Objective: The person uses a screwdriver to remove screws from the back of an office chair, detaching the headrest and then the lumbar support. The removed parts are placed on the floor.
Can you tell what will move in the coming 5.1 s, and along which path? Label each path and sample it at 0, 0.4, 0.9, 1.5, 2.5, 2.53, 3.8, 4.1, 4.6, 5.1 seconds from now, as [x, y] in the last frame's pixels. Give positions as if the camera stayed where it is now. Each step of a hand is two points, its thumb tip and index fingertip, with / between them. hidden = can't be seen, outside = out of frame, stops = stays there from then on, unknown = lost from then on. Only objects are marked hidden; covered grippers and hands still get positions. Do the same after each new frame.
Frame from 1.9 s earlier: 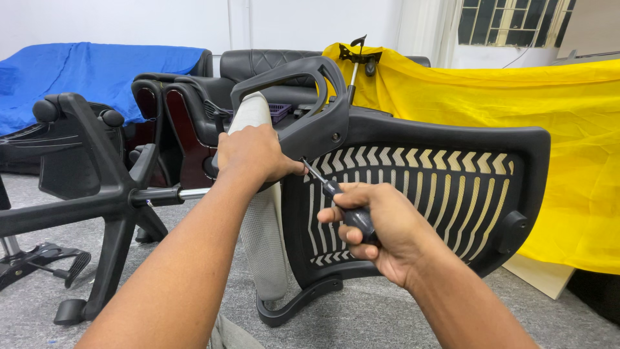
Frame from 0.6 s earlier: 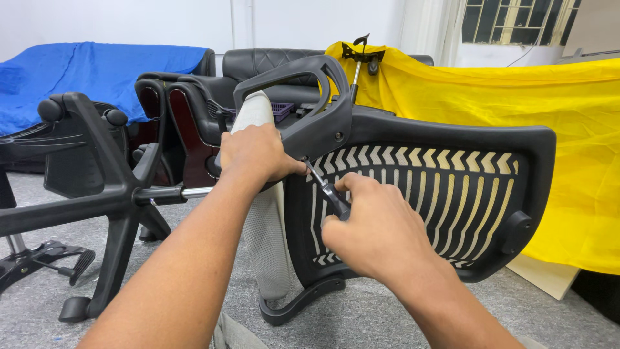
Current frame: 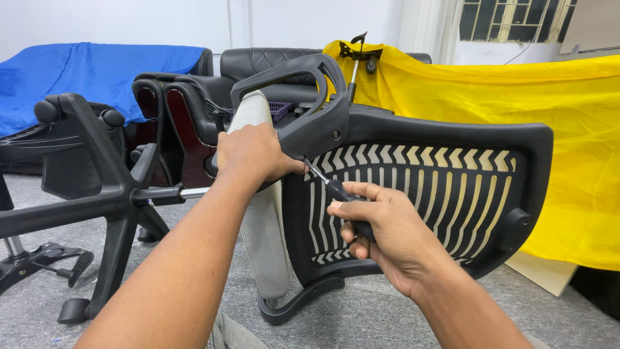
black-handled screwdriver: [339, 194] [335, 200] [336, 199] [338, 197] [320, 201] [320, 201] [327, 198] [337, 201] [342, 195] [323, 192]
right hand: [334, 205]/[330, 198] [323, 228]/[327, 235] [331, 227]/[338, 232] [338, 216]/[342, 232] [308, 231]/[311, 211] [307, 228]/[315, 200] [322, 217]/[328, 188] [345, 206]/[337, 206] [364, 189]/[341, 193] [325, 211]/[320, 215]

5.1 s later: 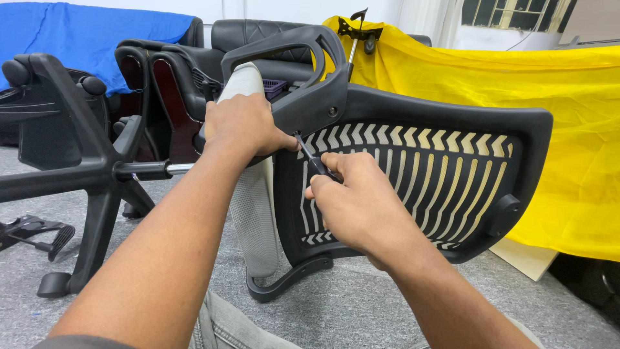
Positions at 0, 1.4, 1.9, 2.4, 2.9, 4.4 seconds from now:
black-handled screwdriver: [319, 169] [341, 164] [327, 162] [341, 162] [333, 175] [331, 170]
right hand: [321, 189]/[315, 193] [355, 160]/[342, 165] [327, 173]/[325, 150] [365, 154]/[346, 163] [349, 174]/[326, 174] [341, 193]/[338, 186]

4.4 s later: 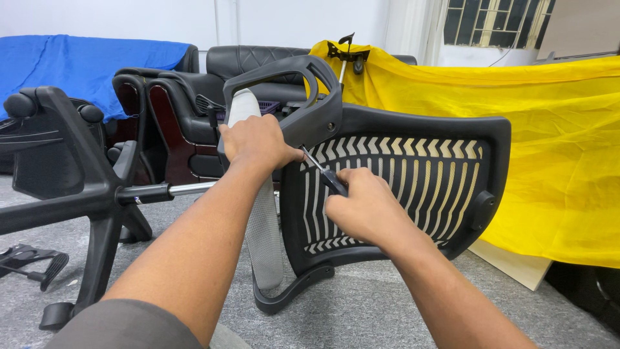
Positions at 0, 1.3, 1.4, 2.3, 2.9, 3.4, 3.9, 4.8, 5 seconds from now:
right hand: [342, 201]/[338, 194] [353, 174]/[332, 176] [344, 193]/[336, 177] [344, 189]/[333, 177] [349, 174]/[332, 182] [337, 198]/[325, 176] [350, 174]/[332, 181] [349, 181]/[339, 177] [342, 189]/[331, 183]

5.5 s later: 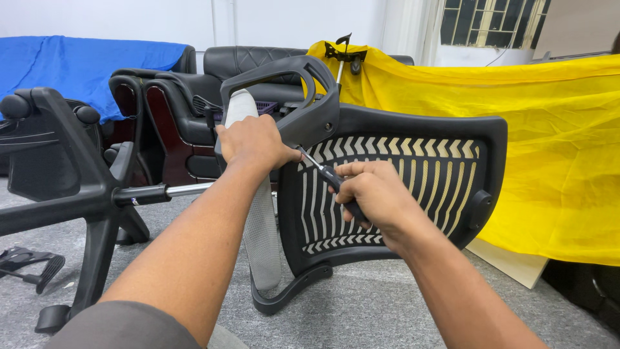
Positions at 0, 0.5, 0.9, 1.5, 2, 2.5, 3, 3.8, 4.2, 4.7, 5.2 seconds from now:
right hand: [343, 195]/[326, 185] [343, 185]/[337, 173] [334, 203]/[328, 176] [340, 181]/[333, 187] [333, 197]/[341, 199] [340, 201]/[340, 193] [350, 179]/[336, 181] [338, 194]/[322, 189] [336, 185]/[334, 185] [337, 204]/[334, 173] [349, 176]/[342, 178]

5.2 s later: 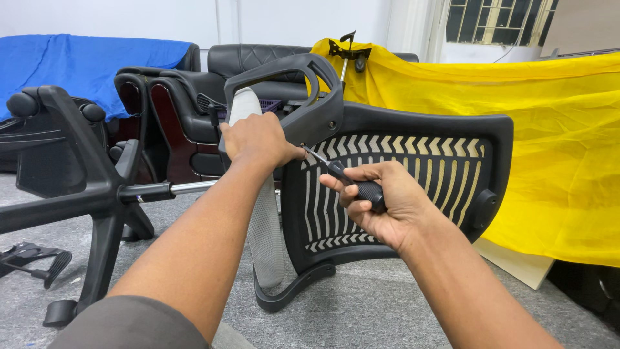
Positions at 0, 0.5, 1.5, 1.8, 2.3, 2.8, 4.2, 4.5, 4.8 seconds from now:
black-handled screwdriver: [341, 174] [333, 180] [334, 177] [340, 175] [337, 179] [340, 175] [330, 180] [339, 177] [342, 174]
right hand: [352, 172]/[345, 174] [351, 208]/[338, 168] [347, 199]/[347, 176] [359, 204]/[337, 160] [347, 201]/[332, 164] [348, 175]/[340, 176] [344, 208]/[333, 167] [348, 202]/[338, 166] [350, 179]/[339, 177]

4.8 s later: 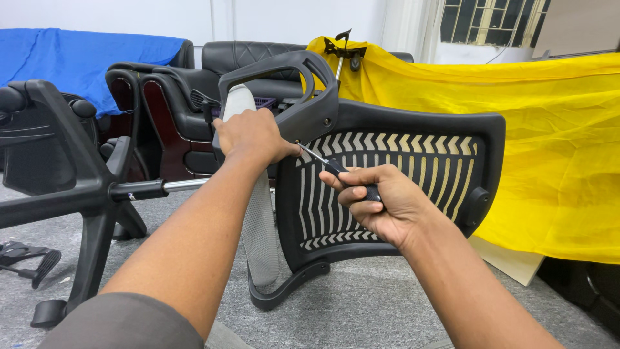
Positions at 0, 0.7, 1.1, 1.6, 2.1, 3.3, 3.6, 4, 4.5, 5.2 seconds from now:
right hand: [344, 177]/[334, 174] [343, 191]/[330, 182] [342, 178]/[335, 175] [340, 191]/[320, 168] [345, 178]/[337, 166] [340, 188]/[332, 191] [351, 201]/[337, 162] [358, 193]/[351, 166] [351, 197]/[354, 181] [343, 188]/[348, 177]

